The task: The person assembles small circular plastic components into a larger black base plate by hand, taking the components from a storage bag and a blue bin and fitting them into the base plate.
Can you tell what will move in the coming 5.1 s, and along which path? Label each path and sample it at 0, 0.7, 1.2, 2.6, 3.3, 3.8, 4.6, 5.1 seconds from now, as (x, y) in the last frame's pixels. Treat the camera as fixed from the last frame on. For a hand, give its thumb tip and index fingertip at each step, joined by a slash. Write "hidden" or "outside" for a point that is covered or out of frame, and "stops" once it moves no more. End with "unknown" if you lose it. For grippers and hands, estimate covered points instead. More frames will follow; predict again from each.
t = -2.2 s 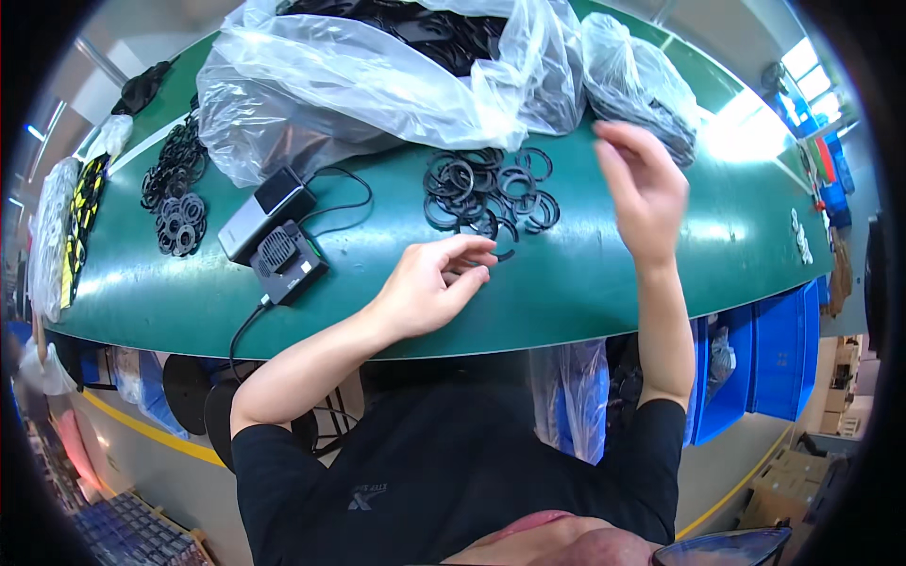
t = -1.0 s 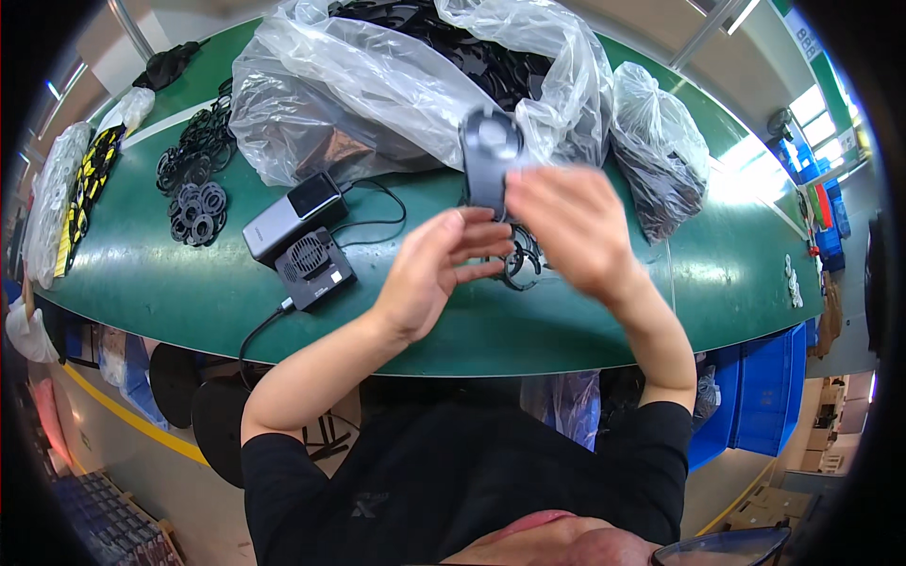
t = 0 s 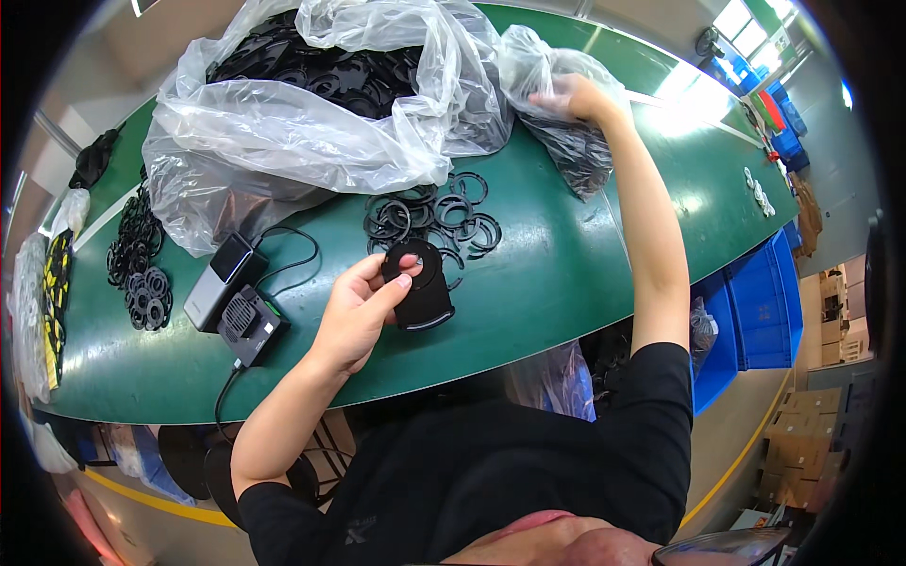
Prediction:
flat black ring disc: hidden hidden (556, 110) (404, 261) (410, 264) (414, 268) (427, 263) (426, 263)
black C-shaped clip ring: (483, 233) (483, 233) (483, 233) (484, 232) (493, 212) (506, 225) hidden hidden
right hand: (535, 102)/(539, 90) (564, 93)/(564, 76) (572, 100)/(563, 91) (497, 235)/(499, 216) (513, 204)/(512, 201) (514, 227)/(518, 203) (443, 285)/(437, 231) (442, 287)/(433, 233)

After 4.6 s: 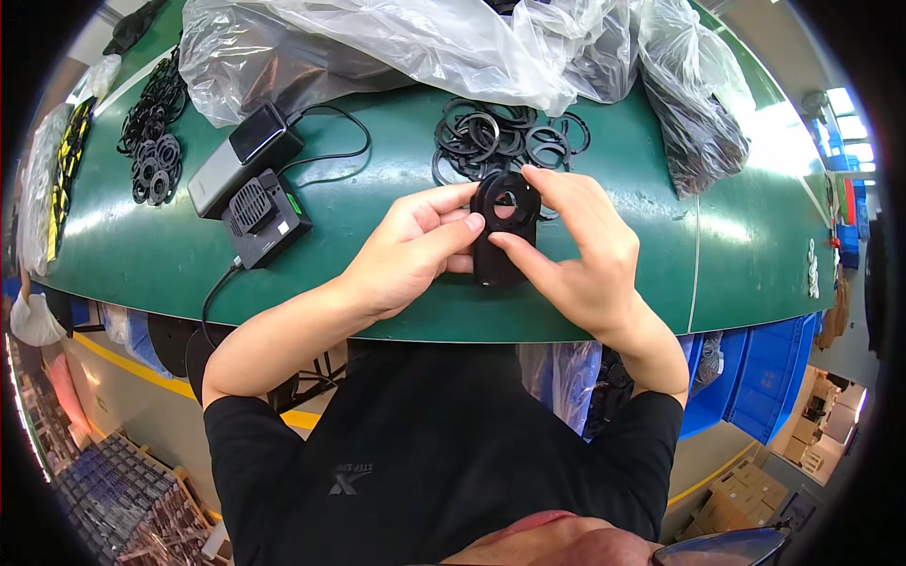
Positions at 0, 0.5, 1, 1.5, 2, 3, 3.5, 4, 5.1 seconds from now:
black base plate: (503, 233) (502, 232) (501, 259) (494, 264) (494, 261) (491, 271) (492, 273) (503, 258) (500, 245)
flat black ring disc: (505, 202) (504, 203) (505, 229) (504, 236) (502, 234) (499, 244) (500, 250) (505, 231) (504, 216)
black C-shaped clip ring: hidden hidden (524, 211) (513, 215) (510, 212) (495, 220) (495, 228) (519, 210) (530, 210)
left hand: (483, 211)/(509, 189) (487, 221)/(507, 193) (493, 236)/(514, 229) (485, 238)/(500, 216) (486, 231)/(494, 206) (476, 233)/(485, 221) (480, 241)/(487, 230) (494, 246)/(503, 217) (493, 244)/(505, 211)
right hand: (515, 235)/(533, 171) (512, 237)/(528, 171) (518, 216)/(511, 190) (506, 225)/(501, 209) (508, 221)/(501, 208) (501, 223)/(493, 217) (507, 228)/(495, 218) (519, 219)/(515, 183) (527, 241)/(537, 210)

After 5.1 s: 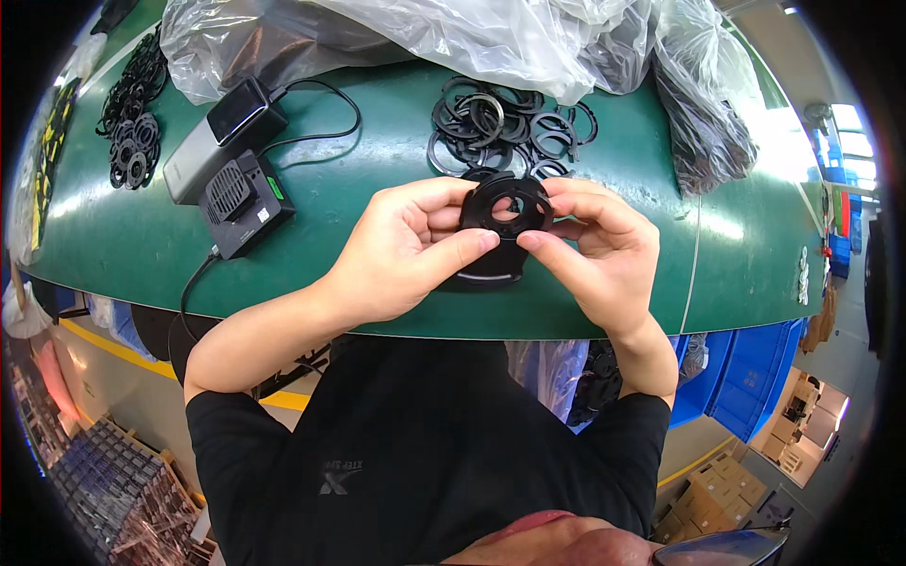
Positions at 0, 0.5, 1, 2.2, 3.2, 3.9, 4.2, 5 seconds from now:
black base plate: (498, 241) (501, 238) (505, 244) (494, 237) (480, 271) (493, 280) (509, 257) (494, 251)
flat black ring disc: (504, 209) (507, 224) (510, 238) (497, 209) (484, 236) (490, 248) (496, 231) (499, 239)
black C-shaped clip ring: (531, 202) (538, 213) (543, 244) (517, 191) (495, 222) (498, 228) (503, 211) (513, 225)
left hand: (492, 240)/(505, 203) (488, 251)/(509, 206) (485, 255)/(506, 213) (483, 244)/(501, 200) (478, 232)/(485, 213) (477, 233)/(485, 226) (487, 238)/(503, 199) (493, 263)/(505, 217)
right hand: (527, 237)/(540, 204) (539, 248)/(543, 222) (535, 255)/(545, 243) (519, 237)/(523, 199) (498, 243)/(500, 228) (499, 238)/(498, 233) (522, 220)/(512, 211) (521, 229)/(532, 208)

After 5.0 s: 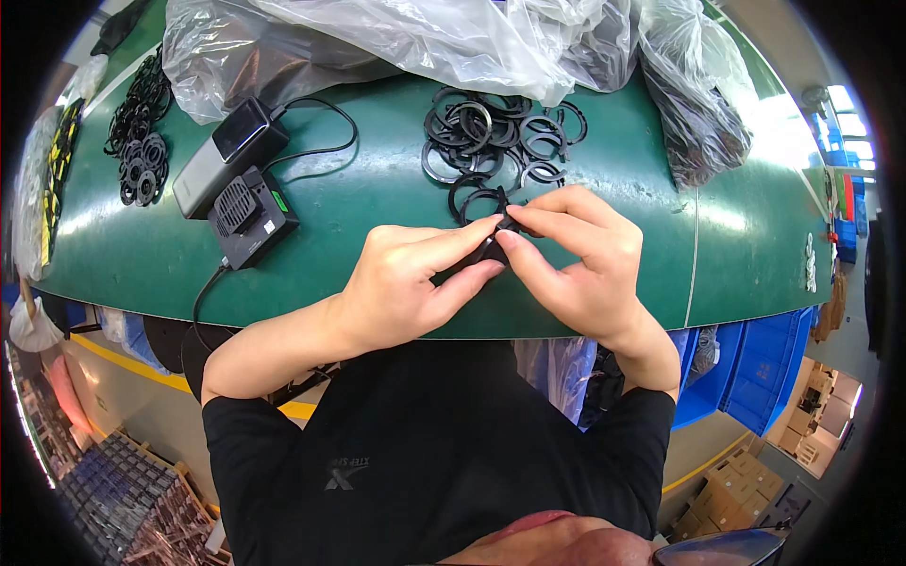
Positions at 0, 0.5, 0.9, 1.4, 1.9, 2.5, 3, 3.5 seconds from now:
black base plate: (488, 252) (493, 250) (508, 265) (501, 273) (491, 278) (511, 272) (500, 233) (500, 237)
flat black ring disc: (493, 241) (495, 238) (496, 242) (487, 249) (487, 255) (495, 244) (492, 207) (492, 209)
black C-shaped clip ring: (505, 226) (506, 228) (502, 225) (491, 237) (490, 245) (499, 222) (494, 182) (495, 182)
left hand: (489, 264)/(497, 219) (485, 260)/(497, 218) (482, 253)/(499, 212) (479, 262)/(498, 227) (473, 251)/(483, 231) (484, 237)/(499, 217) (477, 229)/(494, 197) (480, 235)/(498, 200)
right hand: (513, 230)/(522, 208) (518, 239)/(523, 203) (526, 239)/(520, 217) (516, 248)/(511, 234) (502, 252)/(499, 239) (512, 223)/(503, 224) (502, 238)/(502, 168) (511, 223)/(502, 181)

